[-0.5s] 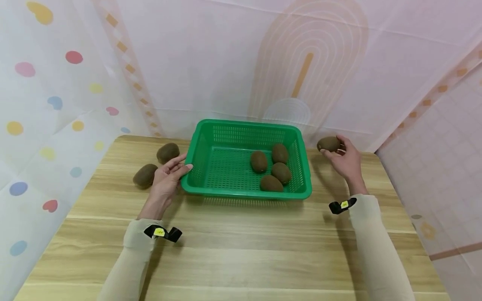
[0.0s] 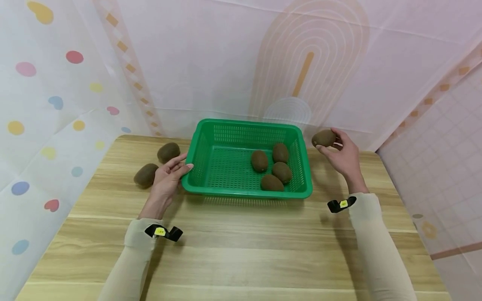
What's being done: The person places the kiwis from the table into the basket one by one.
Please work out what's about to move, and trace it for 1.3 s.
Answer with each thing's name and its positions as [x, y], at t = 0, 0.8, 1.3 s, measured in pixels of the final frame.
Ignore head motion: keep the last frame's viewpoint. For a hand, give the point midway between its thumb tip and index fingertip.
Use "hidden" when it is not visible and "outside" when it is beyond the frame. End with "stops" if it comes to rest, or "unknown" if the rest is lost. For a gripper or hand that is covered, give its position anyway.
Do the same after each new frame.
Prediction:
brown kiwi: [324, 139] [304, 135] [291, 136]
right hand: [312, 137] [292, 135] [279, 136]

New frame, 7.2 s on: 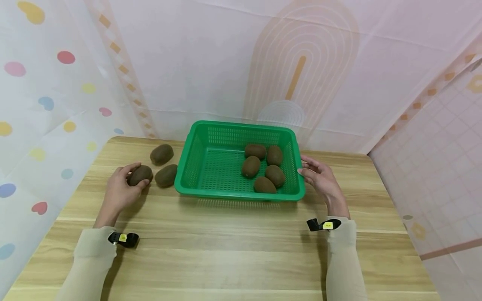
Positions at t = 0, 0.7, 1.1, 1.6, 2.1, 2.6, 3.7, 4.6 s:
brown kiwi: [139, 176] [144, 169] [149, 166] [158, 161] [170, 160] [184, 164] [227, 156] [227, 156]
left hand: [135, 171] [140, 165] [145, 162] [154, 158] [166, 158] [179, 161] [165, 156] [159, 170]

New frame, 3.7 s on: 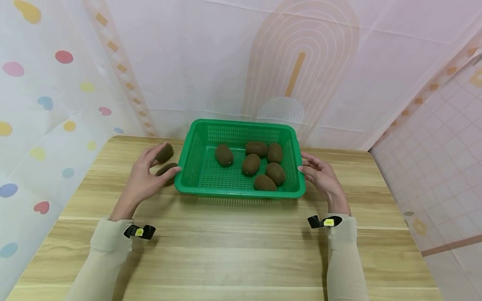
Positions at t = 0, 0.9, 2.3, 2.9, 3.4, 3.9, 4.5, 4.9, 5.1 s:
brown kiwi: [166, 172] [166, 174] [162, 167] [164, 160] [172, 156] [183, 159] [212, 183] stops
left hand: [164, 155] [159, 169] [155, 163] [156, 157] [164, 154] [176, 158] [184, 163] [177, 157] [174, 154]

